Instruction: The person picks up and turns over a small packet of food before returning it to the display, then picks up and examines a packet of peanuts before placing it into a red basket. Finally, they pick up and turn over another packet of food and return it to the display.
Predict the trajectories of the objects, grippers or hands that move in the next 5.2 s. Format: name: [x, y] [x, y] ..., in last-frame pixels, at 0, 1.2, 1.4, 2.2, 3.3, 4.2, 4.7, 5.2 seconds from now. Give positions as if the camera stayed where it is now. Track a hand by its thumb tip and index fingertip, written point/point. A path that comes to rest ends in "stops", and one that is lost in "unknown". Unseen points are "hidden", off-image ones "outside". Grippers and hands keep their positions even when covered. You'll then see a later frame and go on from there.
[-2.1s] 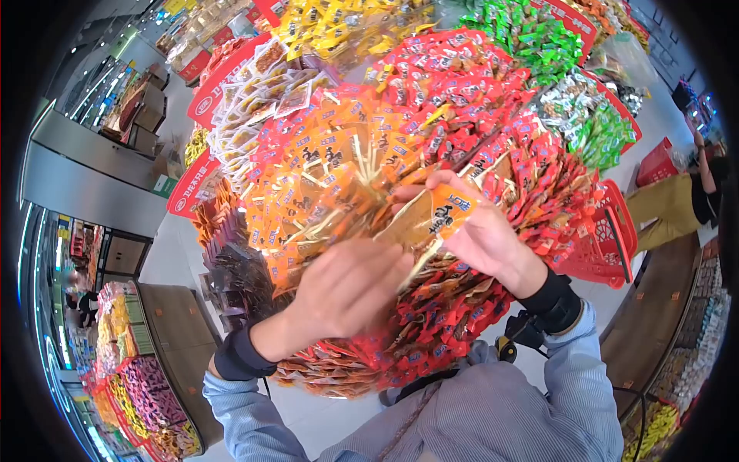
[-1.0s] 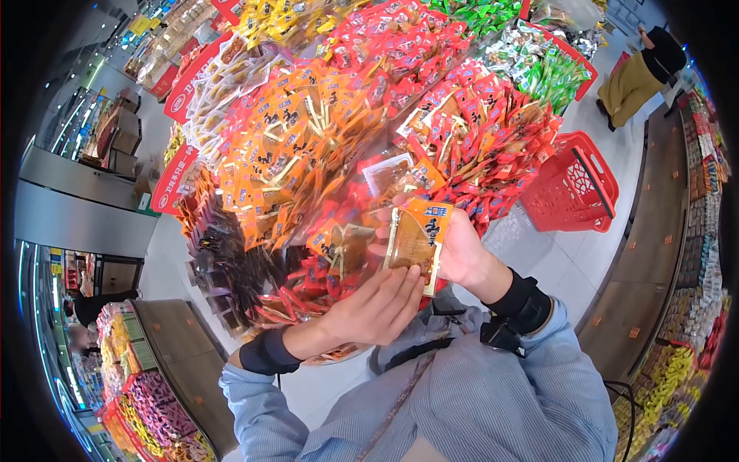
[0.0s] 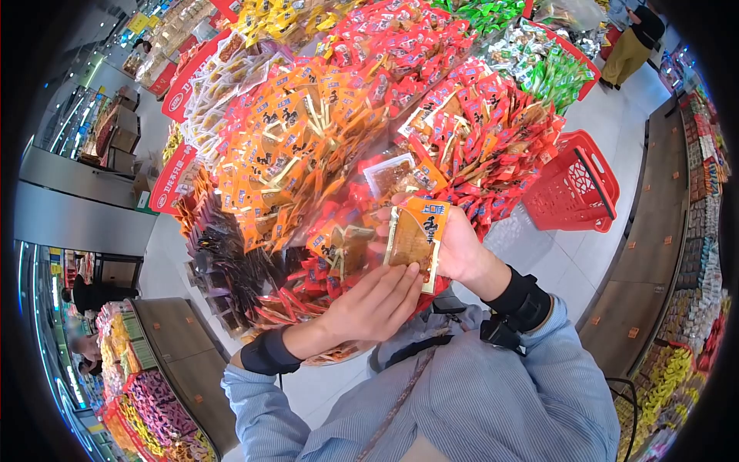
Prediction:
orange snack packet: [416, 240] [415, 234] [415, 236] [400, 212] [405, 244] [423, 263] [433, 183] [372, 69]
left hand: [403, 295]/[416, 278] [403, 290]/[414, 272] [398, 286]/[406, 270] [377, 248]/[382, 233] [398, 263]/[401, 248] [415, 265]/[415, 261] [306, 194]/[307, 180] [293, 136]/[286, 128]
right hand: [422, 197]/[395, 198] [424, 187]/[394, 194] [419, 189]/[394, 192] [435, 177]/[407, 173] [436, 211]/[425, 213] [448, 258]/[443, 244] [469, 176]/[469, 162] [406, 55]/[411, 47]

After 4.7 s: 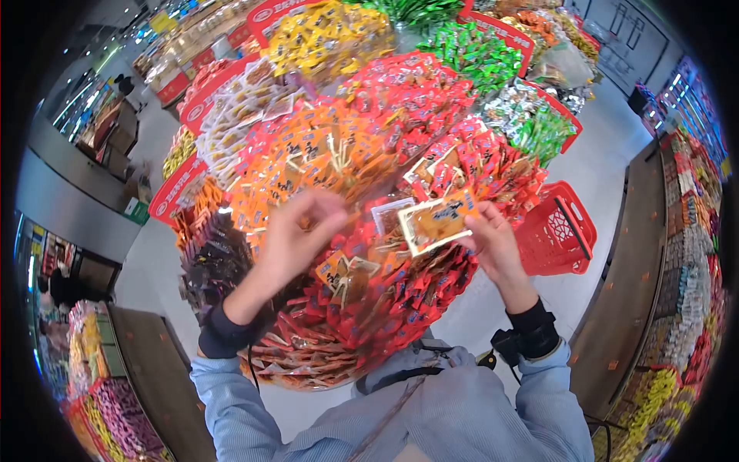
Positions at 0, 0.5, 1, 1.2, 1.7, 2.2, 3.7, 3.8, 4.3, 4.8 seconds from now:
orange snack packet: [439, 222] [401, 121] [342, 128] [327, 146] [326, 153] hidden hidden hidden hidden hidden
orange snack packet: hidden hidden hidden hidden hidden hidden [414, 206] [421, 220] [423, 235] [424, 248]
left hand: [341, 219]/[341, 207] [318, 168]/[312, 161] [331, 195]/[331, 187] [331, 195]/[331, 187] [331, 193]/[330, 186] [316, 175]/[308, 173] [399, 172]/[392, 172] [406, 186]/[402, 186] [408, 211]/[404, 208] [401, 239]/[408, 227]
right hand: [469, 218]/[469, 206] [431, 114]/[434, 107] [360, 116]/[361, 107] [334, 139]/[334, 132] [343, 168]/[337, 170] [429, 178]/[424, 170] [439, 240]/[424, 220] [436, 254]/[421, 232] [432, 263]/[419, 253] [435, 268]/[423, 258]

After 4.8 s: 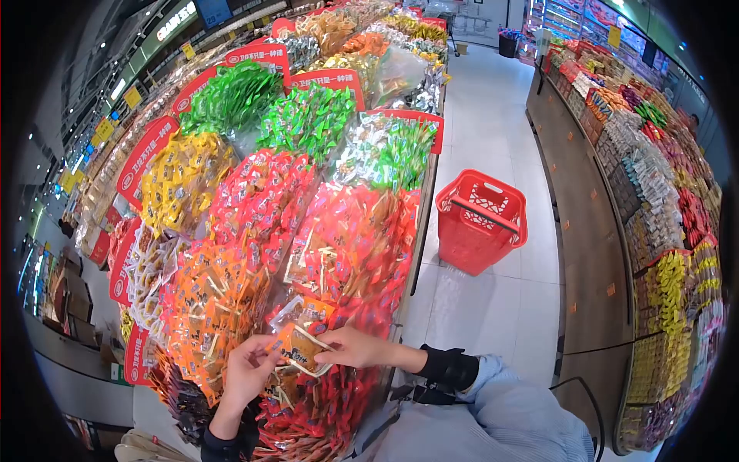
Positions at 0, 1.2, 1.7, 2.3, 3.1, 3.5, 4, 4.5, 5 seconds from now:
orange snack packet: [301, 349] [313, 362] [311, 360] [310, 368] [319, 379] [319, 392] [324, 388] [353, 349] [369, 311]
left hand: [276, 353]/[278, 341] [289, 363]/[292, 355] [286, 363]/[286, 352] [284, 365]/[282, 360] [293, 385]/[287, 378] [297, 398]/[290, 390] [301, 393]/[296, 387] [331, 360]/[326, 354] [353, 328]/[347, 320]
right hand: [317, 361]/[311, 354] [324, 374]/[324, 367] [322, 373]/[320, 364] [322, 383]/[321, 375] [331, 388]/[327, 380] [330, 399]/[330, 392] [331, 396]/[325, 385] [353, 354]/[345, 341] [374, 314]/[368, 305]

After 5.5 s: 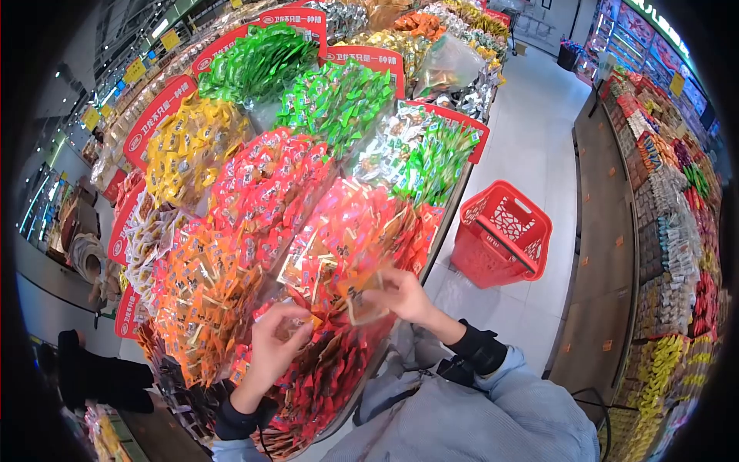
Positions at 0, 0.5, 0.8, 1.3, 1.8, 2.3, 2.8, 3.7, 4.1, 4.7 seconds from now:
orange snack packet: [364, 297] [443, 193] [465, 163] [451, 151] [450, 151] [449, 153] [450, 151] hidden hidden hidden
clear and green peanut packet: hidden hidden hidden hidden [421, 135] [433, 135] [431, 146] [333, 112] [383, 127] [431, 94]
left hand: [309, 325]/[305, 314] [380, 170]/[371, 159] [389, 170]/[377, 151] [382, 145]/[374, 137] [414, 137]/[412, 126] [423, 142]/[427, 132] [428, 164]/[435, 155] [330, 127]/[316, 110] [378, 142]/[385, 132] [398, 132]/[400, 121]
right hand: [367, 297]/[359, 279] [446, 190]/[441, 176] [469, 159]/[464, 150] [454, 146]/[448, 138] [452, 147]/[448, 139] [451, 148]/[447, 141] [450, 149]/[446, 141] [346, 231]/[337, 224] [397, 119]/[386, 126] [440, 97]/[438, 91]

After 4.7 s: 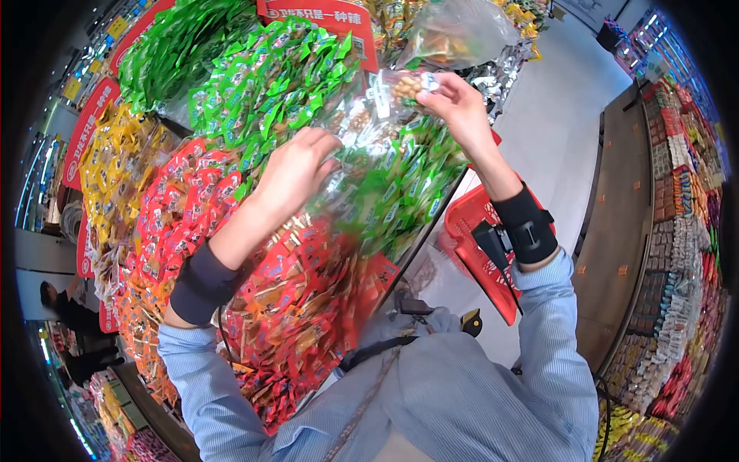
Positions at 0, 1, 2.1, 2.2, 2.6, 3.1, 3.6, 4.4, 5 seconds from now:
clear and green peanut packet: [404, 89] [341, 133] hidden hidden hidden hidden hidden hidden hidden
clear and green peanut packet: hidden hidden hidden hidden hidden [422, 120] [413, 180] [379, 242] [377, 277]
left hand: [332, 165]/[337, 146] [351, 181]/[351, 168] [364, 146]/[356, 137] [369, 128]/[361, 117] [390, 96]/[377, 92] [401, 96]/[396, 103] [392, 155]/[382, 159] [357, 215]/[360, 214] [345, 244]/[355, 241]
right hand: [419, 96]/[419, 81] [357, 147]/[347, 138] [437, 151]/[434, 139] [439, 160]/[437, 148] [433, 185]/[430, 174] [442, 187]/[436, 176] [437, 200]/[431, 187] [406, 259]/[406, 218] [399, 294]/[396, 258]

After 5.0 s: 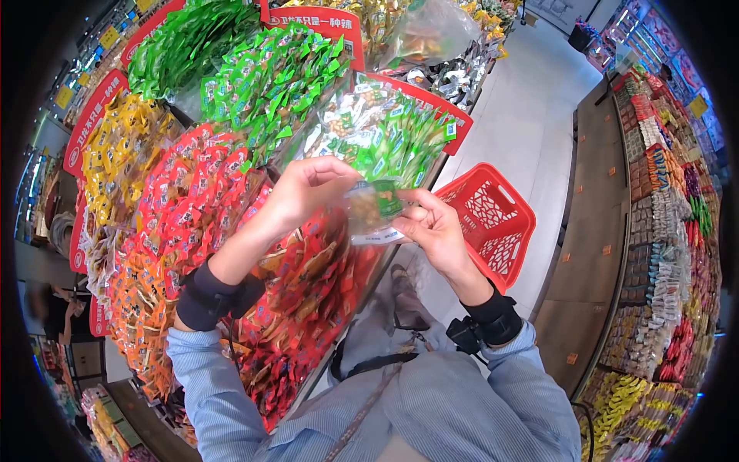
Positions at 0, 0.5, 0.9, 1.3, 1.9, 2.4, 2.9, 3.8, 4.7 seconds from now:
clear and green peanut packet: [376, 210] [418, 153] [468, 129] [481, 126] [475, 118] [468, 10] [424, 34] hidden hidden
left hand: [349, 180]/[356, 181] [393, 136]/[400, 135] [459, 78]/[461, 77] [441, 1]/[469, 3] [400, 47]/[412, 43] [419, 31]/[428, 24] [415, 26]/[424, 20] [346, 107]/[349, 97] [362, 109]/[356, 100]
right hand: [397, 224]/[392, 195] [436, 159]/[428, 143] [481, 132]/[475, 122] [493, 130]/[489, 120] [489, 120]/[487, 111] [482, 10]/[480, 5] [435, 25]/[440, 21] [439, 140]/[432, 132] [430, 147]/[422, 140]

